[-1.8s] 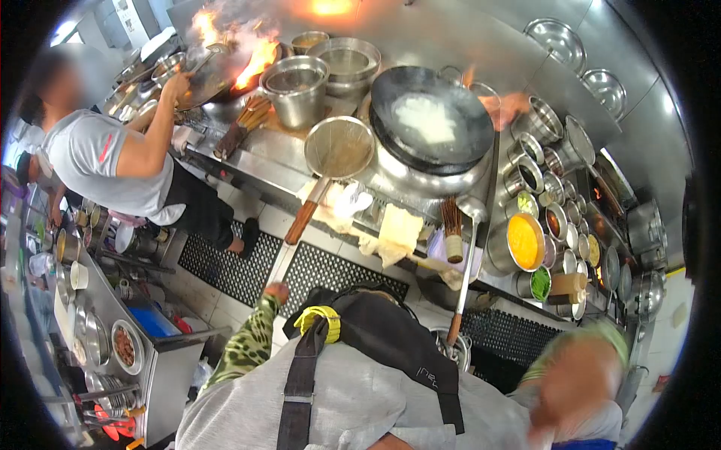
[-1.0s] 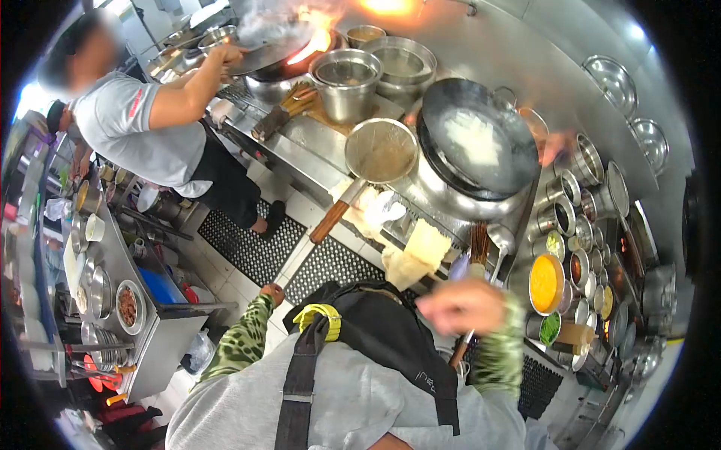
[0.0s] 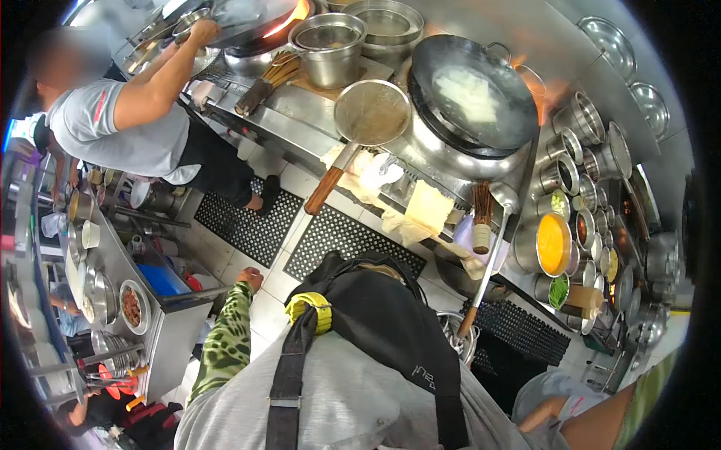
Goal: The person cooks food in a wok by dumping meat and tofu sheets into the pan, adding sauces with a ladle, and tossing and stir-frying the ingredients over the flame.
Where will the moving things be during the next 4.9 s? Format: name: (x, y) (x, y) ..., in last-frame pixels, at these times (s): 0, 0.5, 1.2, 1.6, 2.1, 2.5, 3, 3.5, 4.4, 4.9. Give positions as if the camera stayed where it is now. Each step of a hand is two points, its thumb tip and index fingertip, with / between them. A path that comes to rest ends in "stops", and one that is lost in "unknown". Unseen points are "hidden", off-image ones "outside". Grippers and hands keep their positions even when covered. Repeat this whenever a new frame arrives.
long steel ladle with wooden handle: (492, 256) (492, 256) (492, 256) (523, 257) (605, 194) (530, 130) (520, 115) (506, 100) (628, 284) (558, 179)
crumpled pale yellow rag: (406, 227) (406, 227) (406, 227) (406, 227) (406, 227) (406, 227) (406, 227) (410, 229) (392, 236) (404, 229)
left hand: (261, 276)/(258, 275) (278, 298)/(274, 292) (288, 274)/(286, 272) (301, 267)/(299, 265) (300, 267)/(297, 269) (291, 298)/(288, 302) (347, 247)/(346, 244) (404, 232)/(397, 224) (379, 251)/(376, 246) (337, 265)/(334, 257)
right hand: (416, 296)/(418, 295) (428, 288)/(426, 280) (484, 247)/(488, 243) (468, 299)/(470, 302) (508, 211)/(521, 192) (502, 165)/(508, 153) (495, 169)/(507, 151) (499, 151)/(500, 142) (534, 299)/(549, 275) (513, 201)/(526, 186)

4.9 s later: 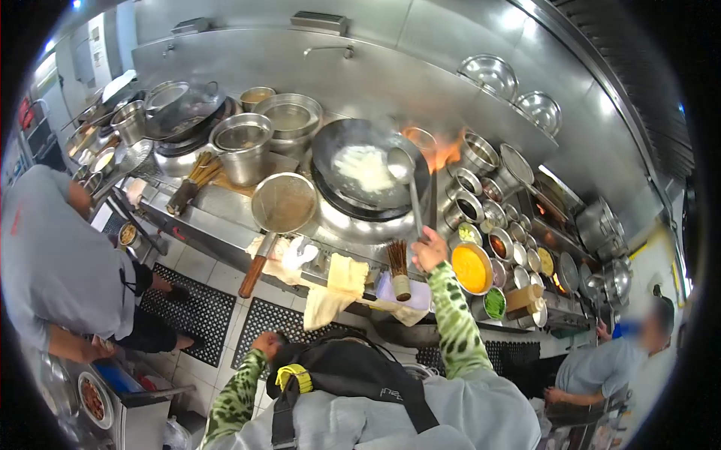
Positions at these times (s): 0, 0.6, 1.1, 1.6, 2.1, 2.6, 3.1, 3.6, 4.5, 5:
long steel ladle with wooden handle: (415, 205) (399, 213) (412, 188) (404, 182) (388, 184) (383, 198) (406, 202) (408, 210) (392, 202) (429, 219)
left hand: (279, 344)/(275, 338) (268, 373)/(264, 370) (266, 356)/(262, 358) (264, 374)/(259, 373) (262, 371)/(259, 372) (262, 370)/(258, 371) (264, 366)/(258, 365) (268, 362)/(262, 361) stops
right hand: (413, 244)/(424, 228) (418, 243)/(417, 234) (417, 229)/(424, 212) (406, 217)/(414, 203) (394, 223)/(401, 205) (403, 236)/(404, 221) (425, 258)/(427, 239) (422, 265)/(427, 246) (405, 245)/(407, 227) (418, 291)/(419, 294)

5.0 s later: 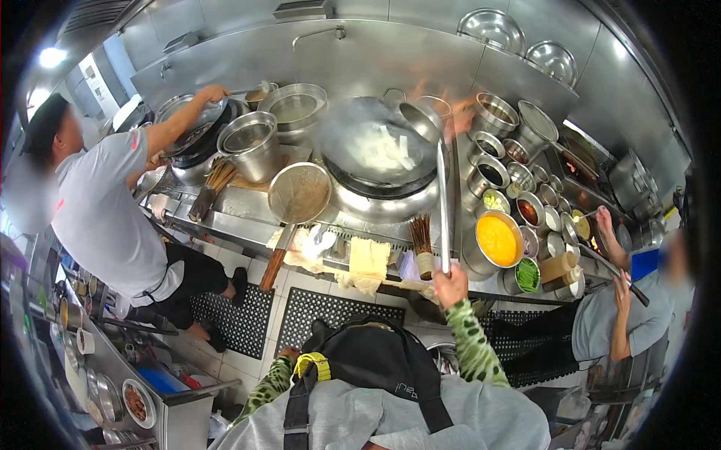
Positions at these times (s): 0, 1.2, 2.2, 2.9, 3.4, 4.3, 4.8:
left hand: (303, 352)/(297, 350) (260, 337)/(260, 324) (147, 341)/(140, 329) (171, 308)/(171, 290) (149, 310)/(147, 301) (149, 310)/(151, 292) (152, 323)/(154, 307)
right hand: (437, 270)/(438, 274) (364, 321)/(367, 316) (203, 395)/(206, 395) outside outside outside outside

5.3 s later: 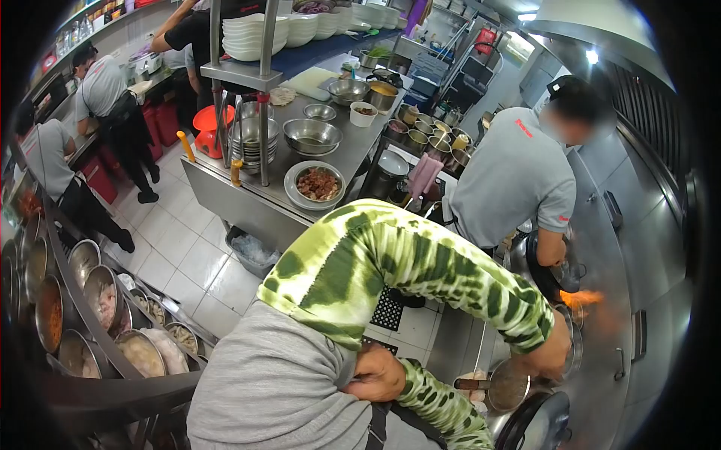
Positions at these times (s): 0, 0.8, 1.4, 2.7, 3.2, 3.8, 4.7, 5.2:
left hand: (532, 367)/(537, 365) (545, 370)/(545, 368) (543, 425)/(548, 424) (338, 330)/(335, 325) (313, 324)/(308, 320) (356, 342)/(353, 337) (477, 418)/(492, 412) (472, 416)/(486, 402)
right hand: (337, 387)/(330, 377) (333, 368)/(322, 359) (340, 366)/(324, 353) outside unknown

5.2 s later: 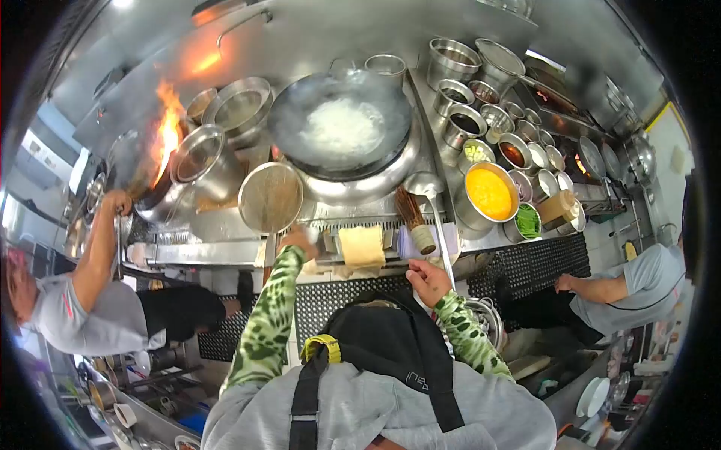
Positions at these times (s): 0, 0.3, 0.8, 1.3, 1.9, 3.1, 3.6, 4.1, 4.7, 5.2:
long steel ladle with wooden handle: (442, 242) (442, 242) (442, 232) (455, 224) (437, 149) (380, 136) (368, 132) (343, 133) (327, 127) (337, 123)
black wok with loop handles: (340, 121) (340, 121) (340, 121) (341, 119) (354, 132) (348, 143) (345, 141) (345, 136) stops
small white cloth: (309, 236) (281, 244) (324, 177) (336, 176) (347, 203) (343, 228) (340, 230) stops
left hand: (311, 249)/(293, 231) (276, 233)/(295, 224) (314, 154)/(330, 162) (334, 161)/(336, 164) (332, 189)/(335, 192) (318, 219)/(331, 221) (314, 221)/(324, 222) (312, 222)/(327, 222) stops
right hand: (411, 275)/(412, 264) (426, 258)/(424, 249) (451, 280)/(456, 271) (456, 289)/(463, 285) (436, 232)/(452, 189) (388, 213)/(395, 177) (375, 210)/(381, 175) (346, 207)/(351, 170) (326, 200)/(332, 165) (334, 198)/(340, 165)

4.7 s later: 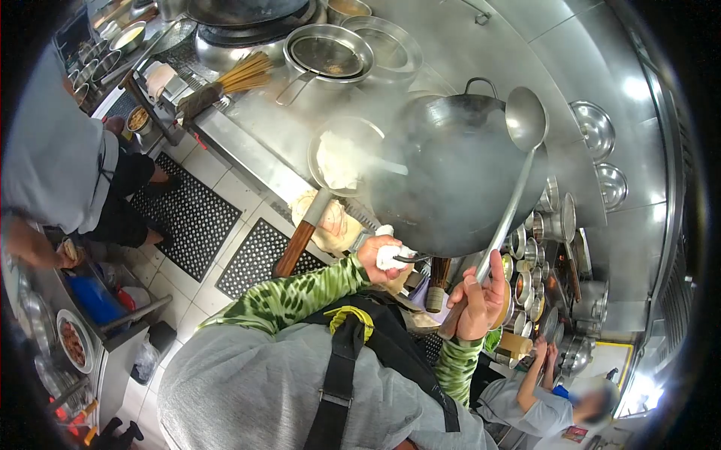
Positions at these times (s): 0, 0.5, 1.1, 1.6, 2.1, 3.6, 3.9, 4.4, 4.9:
long steel ladle with wooden handle: (508, 214) (512, 216) (566, 227) (561, 218) (559, 221) (431, 309) stops
black wok with loop handles: (457, 175) (456, 179) (458, 167) (455, 159) stops
small white cloth: (392, 254) (393, 256) (416, 222) (423, 220) (431, 224) (358, 239) stops
left hand: (396, 241)/(409, 252) (401, 243)/(413, 254) (433, 210)/(432, 217) (445, 214)/(441, 214) (452, 209)/(447, 224) (367, 257)/(371, 224) (396, 271)/(402, 253) (379, 278)/(378, 265) (352, 283)/(354, 272)
right hand: (473, 278)/(494, 253) (477, 280)/(495, 256) (544, 254)/(560, 246) (553, 235)/(554, 230) (564, 247)/(563, 237) (440, 345)/(447, 338) (509, 319)/(512, 312) (500, 307)/(501, 303) (523, 311)/(524, 309)

